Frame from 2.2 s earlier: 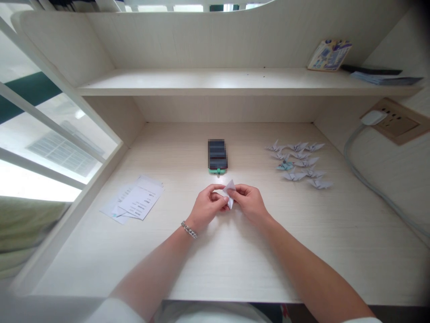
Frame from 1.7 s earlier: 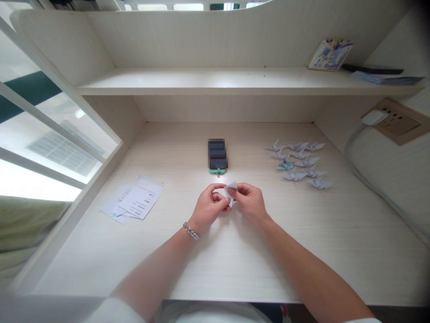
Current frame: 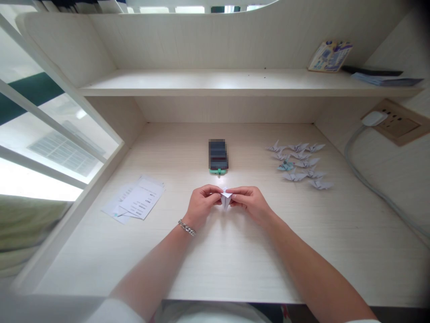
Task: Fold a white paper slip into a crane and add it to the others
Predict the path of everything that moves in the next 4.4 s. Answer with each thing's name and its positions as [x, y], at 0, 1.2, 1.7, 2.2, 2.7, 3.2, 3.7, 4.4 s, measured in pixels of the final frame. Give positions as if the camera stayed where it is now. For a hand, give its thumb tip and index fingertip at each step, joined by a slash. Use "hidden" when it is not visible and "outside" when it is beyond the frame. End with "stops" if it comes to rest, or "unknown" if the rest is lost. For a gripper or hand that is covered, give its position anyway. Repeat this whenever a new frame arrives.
partly folded white paper slip: [226, 198] [229, 190] [231, 191] [231, 195] [230, 197] [228, 200] [228, 193] [226, 191]
left hand: [222, 196]/[224, 193] [230, 196]/[229, 198] [231, 199]/[229, 201] [231, 201]/[230, 204] [227, 197]/[229, 199] [226, 198]/[226, 202] [227, 197]/[226, 197] [228, 198]/[227, 193]
right hand: [232, 195]/[227, 192] [232, 190]/[233, 184] [231, 193]/[231, 189] [230, 191]/[230, 192] [229, 193]/[228, 193] [229, 195]/[228, 197] [229, 194]/[227, 191] [228, 195]/[231, 189]

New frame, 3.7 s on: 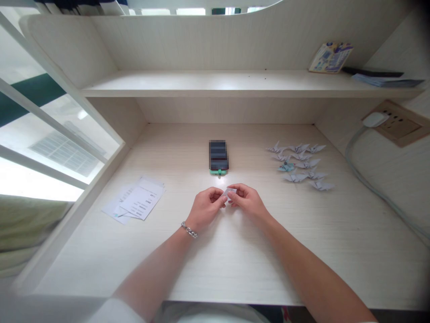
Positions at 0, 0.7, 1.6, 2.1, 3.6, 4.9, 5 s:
left hand: [228, 198]/[227, 197] [228, 198]/[227, 194] [229, 199]/[229, 201] [230, 200]/[228, 201] [225, 194]/[225, 196] [227, 197]/[226, 193] [227, 197]/[226, 186]
right hand: [229, 195]/[227, 192] [229, 196]/[231, 189] [231, 192]/[230, 195] [232, 190]/[230, 194] [226, 199]/[228, 206] [230, 192]/[229, 200] [232, 190]/[231, 198]

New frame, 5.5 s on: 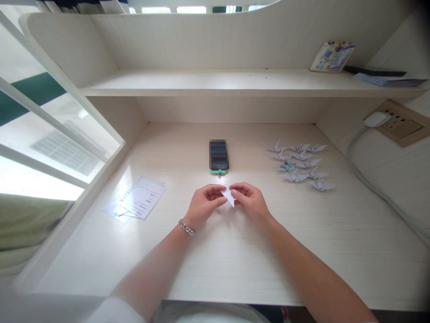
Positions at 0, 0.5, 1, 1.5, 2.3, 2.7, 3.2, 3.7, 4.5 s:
right hand: [233, 192]/[230, 189] [230, 197]/[232, 192] [233, 194]/[232, 191] [229, 198]/[226, 191] [225, 204]/[227, 193] [225, 204]/[225, 194] [225, 204]/[224, 194] [226, 201]/[225, 195] [228, 199]/[225, 194]

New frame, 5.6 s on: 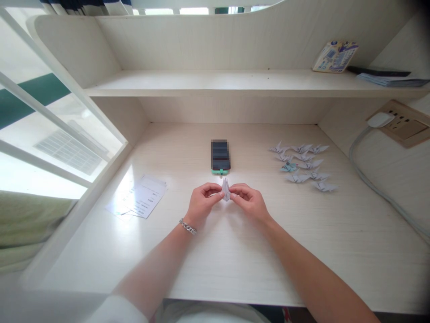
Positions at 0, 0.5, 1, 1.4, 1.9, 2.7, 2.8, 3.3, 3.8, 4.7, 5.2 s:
partly folded white paper slip: [226, 190] [227, 195] [228, 198] [227, 198] [228, 200] [227, 199] [228, 198] [229, 200] [229, 200] [229, 195] [231, 203]
left hand: [224, 194]/[223, 190] [227, 195]/[226, 193] [227, 194]/[227, 192] [227, 193]/[228, 194] [227, 193]/[227, 193] [226, 193]/[226, 192] [226, 193]/[227, 191] [229, 196]/[229, 195] [228, 194]/[229, 194] [233, 201]/[232, 187] [234, 204]/[231, 205]

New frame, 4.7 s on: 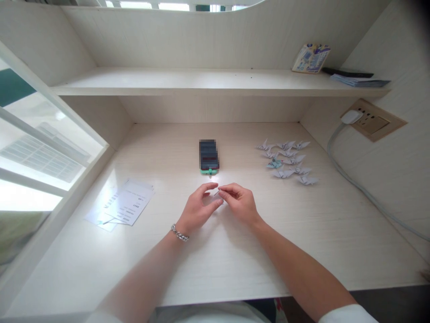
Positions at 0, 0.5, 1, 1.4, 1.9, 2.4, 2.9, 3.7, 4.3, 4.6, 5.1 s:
left hand: [222, 200]/[220, 187] [223, 204]/[220, 205] [217, 195]/[215, 198] [215, 193]/[213, 196] [211, 189]/[209, 192] [214, 194]/[212, 197] [210, 189]/[211, 200] [215, 195]/[211, 187] [214, 195]/[212, 191] [217, 198]/[217, 194] [214, 193]/[212, 187]
right hand: [222, 193]/[218, 190] [221, 193]/[220, 193] [216, 202]/[217, 202] [212, 201]/[214, 203] [209, 204]/[213, 206] [213, 200]/[216, 206] [217, 195]/[216, 205] [220, 193]/[219, 186] [219, 193]/[219, 185] [218, 198]/[220, 191] [218, 201]/[214, 199]

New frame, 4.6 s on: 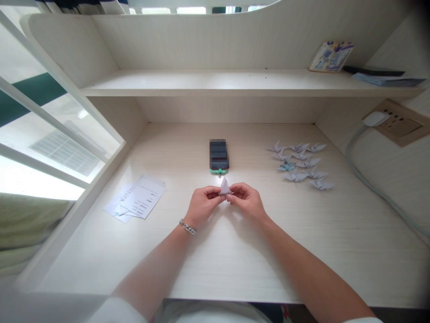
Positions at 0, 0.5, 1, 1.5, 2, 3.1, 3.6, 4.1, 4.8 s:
left hand: [228, 198]/[227, 194] [224, 193]/[222, 186] [223, 191]/[223, 191] [224, 192]/[223, 190] [226, 194]/[223, 189] [222, 190]/[221, 189] [219, 188]/[219, 187] [221, 188]/[220, 195] [224, 193]/[224, 190]
right hand: [228, 197]/[230, 191] [228, 200]/[224, 198] [229, 201]/[221, 198] [225, 200]/[231, 197] [227, 193]/[226, 196] [223, 200]/[224, 196] [224, 201]/[224, 200] [225, 198]/[229, 204] [231, 190]/[228, 196]

